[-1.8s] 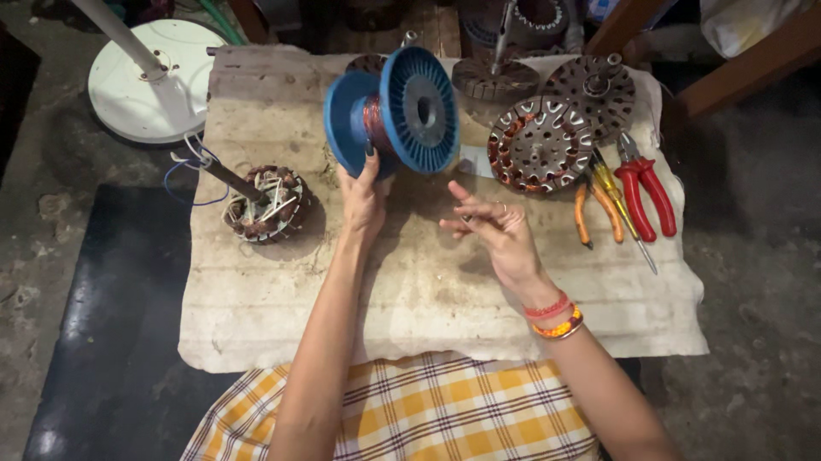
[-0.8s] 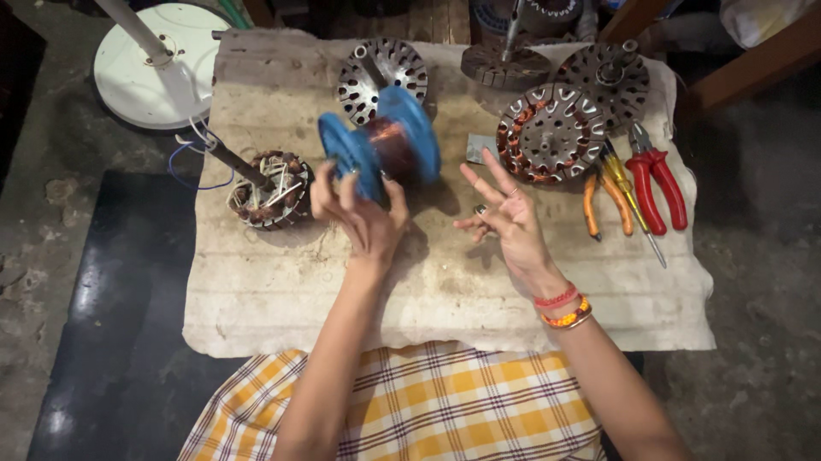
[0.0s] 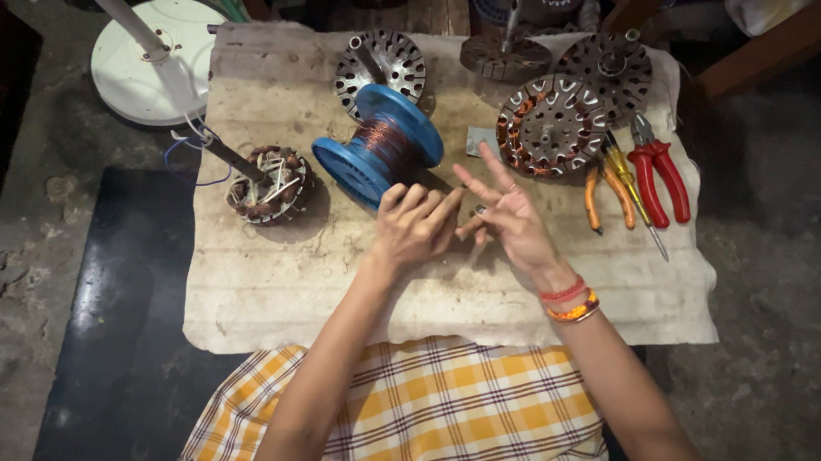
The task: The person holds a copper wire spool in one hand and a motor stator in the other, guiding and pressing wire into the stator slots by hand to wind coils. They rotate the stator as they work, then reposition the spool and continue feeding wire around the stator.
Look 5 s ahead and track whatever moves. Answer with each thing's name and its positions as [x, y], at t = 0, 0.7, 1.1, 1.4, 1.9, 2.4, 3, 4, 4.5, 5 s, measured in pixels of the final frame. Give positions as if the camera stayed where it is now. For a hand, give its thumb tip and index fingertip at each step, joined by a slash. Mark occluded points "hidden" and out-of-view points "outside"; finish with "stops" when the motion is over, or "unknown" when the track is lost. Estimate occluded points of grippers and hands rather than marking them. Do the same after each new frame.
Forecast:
blue spool of copper wire: [378, 147] [378, 147] [378, 147] [366, 133] [354, 138] [425, 213] [378, 132] [405, 162] [395, 159] [360, 141]
stator partly wound with copper coils: [552, 125] [552, 125] [552, 125] [552, 125] [552, 125] [552, 125] [552, 125] [552, 125] [540, 127] [524, 136]
left hand: [450, 208]/[458, 186] [468, 206]/[463, 193] [458, 192]/[451, 183] [426, 178]/[383, 153] [335, 169]/[336, 157] [389, 199]/[387, 174] [363, 165]/[357, 155] [411, 194]/[402, 168] [406, 202]/[391, 169] [362, 162]/[358, 142]
right hand: [482, 213]/[487, 145] [485, 223]/[486, 155] [486, 207]/[483, 182] [486, 209]/[478, 197] [486, 221]/[477, 224] [496, 177]/[502, 177] [449, 214]/[429, 183] [465, 160]/[459, 135] [545, 82]/[575, 41] [520, 99]/[558, 50]

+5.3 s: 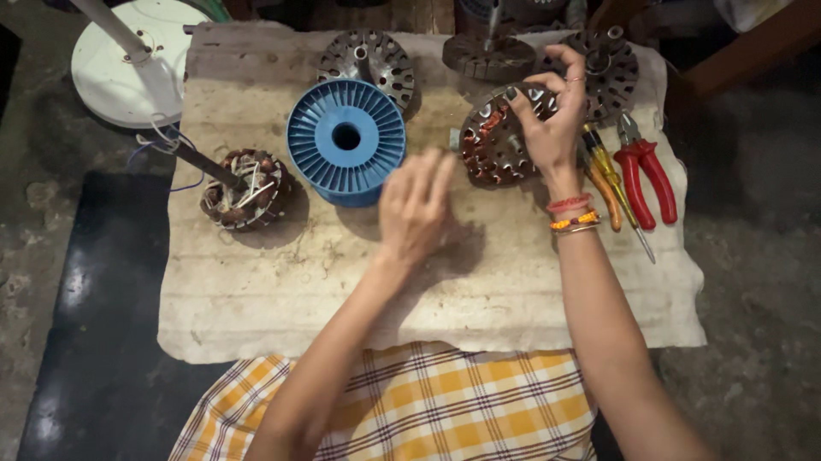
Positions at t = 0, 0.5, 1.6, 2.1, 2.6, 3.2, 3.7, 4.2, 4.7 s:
stator partly wound with copper coils: [511, 134] [508, 139] [528, 141] [511, 137] [501, 145] [489, 144] [489, 143] [492, 143] [495, 146]
left hand: [439, 176]/[439, 146] [464, 100]/[473, 94] [476, 138]/[475, 107] [465, 145]/[470, 105] [454, 137]/[466, 98] [470, 141]/[472, 98] [458, 151]/[480, 102] [459, 151]/[482, 96] [464, 145]/[471, 90]
right hand: [508, 94]/[548, 52] [505, 102]/[541, 60] [550, 92]/[589, 62] [553, 99]/[565, 79] [524, 112]/[553, 68] [507, 106]/[512, 89] [502, 110]/[510, 86] [504, 112]/[501, 99] [506, 83]/[502, 67]

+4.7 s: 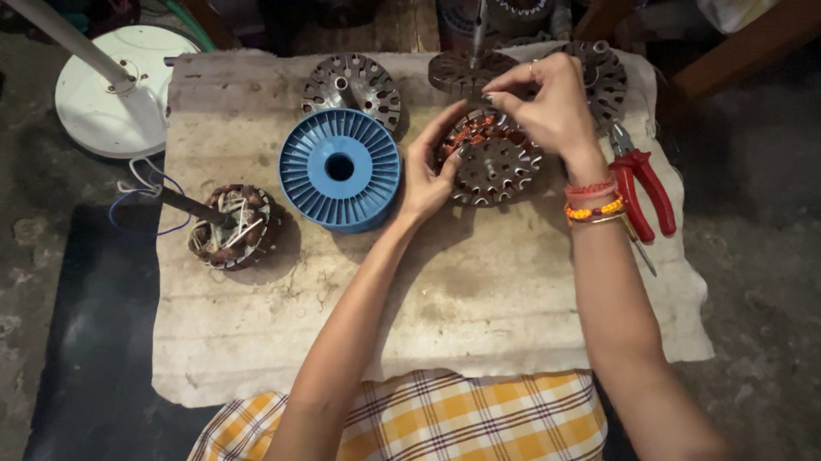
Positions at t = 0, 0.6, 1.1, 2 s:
right hand: [494, 94]/[490, 79] [491, 85]/[480, 66] [482, 52]/[474, 35] [490, 90]/[465, 42]

